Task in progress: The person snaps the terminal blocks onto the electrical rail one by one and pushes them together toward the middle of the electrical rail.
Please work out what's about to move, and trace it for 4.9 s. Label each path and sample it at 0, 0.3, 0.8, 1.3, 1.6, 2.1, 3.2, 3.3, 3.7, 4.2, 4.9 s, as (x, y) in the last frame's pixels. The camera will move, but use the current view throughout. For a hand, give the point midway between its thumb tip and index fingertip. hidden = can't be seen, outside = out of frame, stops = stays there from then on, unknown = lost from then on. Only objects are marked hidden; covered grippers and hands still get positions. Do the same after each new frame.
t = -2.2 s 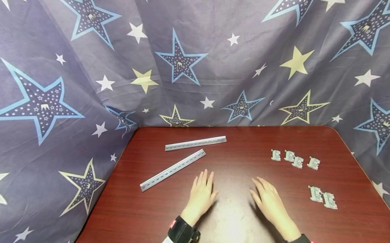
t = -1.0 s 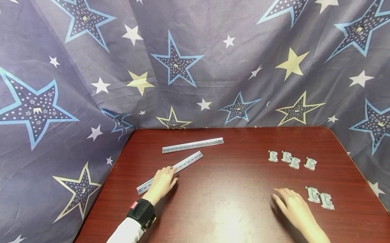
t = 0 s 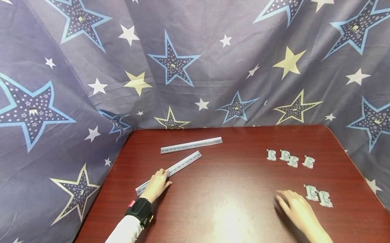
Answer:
silver slotted DIN rail: (169, 173) (169, 172) (168, 173) (169, 172) (169, 172) (170, 172) (201, 172) (205, 172) (219, 174) (228, 177) (229, 178)
left hand: (163, 176) (162, 176) (162, 175) (161, 173) (160, 173) (161, 174) (189, 173) (193, 173) (205, 175) (213, 177) (214, 179)
right hand: (268, 194) (269, 195) (269, 196) (269, 196) (268, 197) (269, 197) (271, 198) (271, 198) (269, 196) (261, 182) (251, 173)

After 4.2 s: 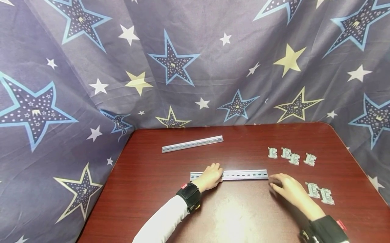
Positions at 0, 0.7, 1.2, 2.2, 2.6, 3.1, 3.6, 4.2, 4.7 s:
silver slotted DIN rail: (229, 175) (230, 176) (230, 176) (231, 177) (233, 175) (238, 174) stops
left hand: (214, 176) (215, 177) (215, 177) (195, 177) (197, 177) (200, 174) stops
right hand: (262, 180) (252, 171) (249, 174) (248, 175) (250, 175) (256, 173) stops

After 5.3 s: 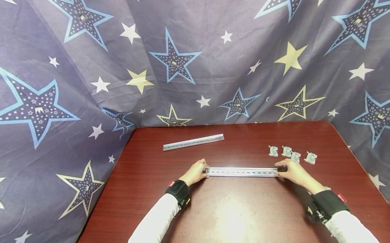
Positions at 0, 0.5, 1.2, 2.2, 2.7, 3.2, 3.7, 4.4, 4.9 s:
grey terminal block: (311, 158) (311, 158) (311, 158) (310, 158) (309, 158) (307, 157) (307, 158) (305, 155) (296, 152)
right hand: (268, 168) (286, 161) (303, 153) (305, 158) (303, 158) (300, 157) (300, 159) (297, 154) (289, 149)

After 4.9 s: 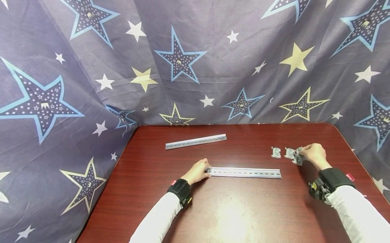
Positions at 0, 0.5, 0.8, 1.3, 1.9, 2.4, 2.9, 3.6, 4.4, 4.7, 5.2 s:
grey terminal block: (300, 154) (287, 152) (278, 152) (266, 153) (251, 158) (240, 165) (233, 169) (226, 173) (224, 172) (223, 171) hidden
right hand: (292, 151) (280, 149) (272, 149) (259, 151) (245, 156) (235, 162) (227, 167) (220, 170) (218, 170) (217, 168) (215, 166)

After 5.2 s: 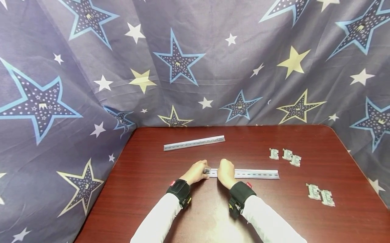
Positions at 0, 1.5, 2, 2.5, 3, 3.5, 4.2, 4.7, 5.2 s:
right hand: (213, 167) (213, 167) (225, 159) (247, 153) (258, 152) (270, 151) (287, 154) (291, 157) (290, 159)

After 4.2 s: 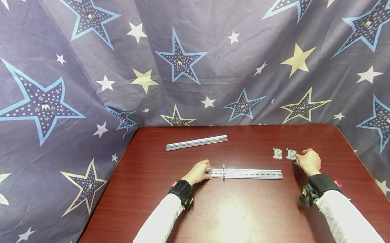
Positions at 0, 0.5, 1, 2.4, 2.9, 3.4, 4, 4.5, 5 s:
grey terminal block: (299, 161) (300, 161) (300, 160) (303, 161) (303, 161) (304, 159) (297, 153) (285, 150) (276, 151)
right hand: (291, 154) (295, 157) (294, 159) (298, 161) (298, 161) (300, 159) (288, 151) (278, 148) (268, 148)

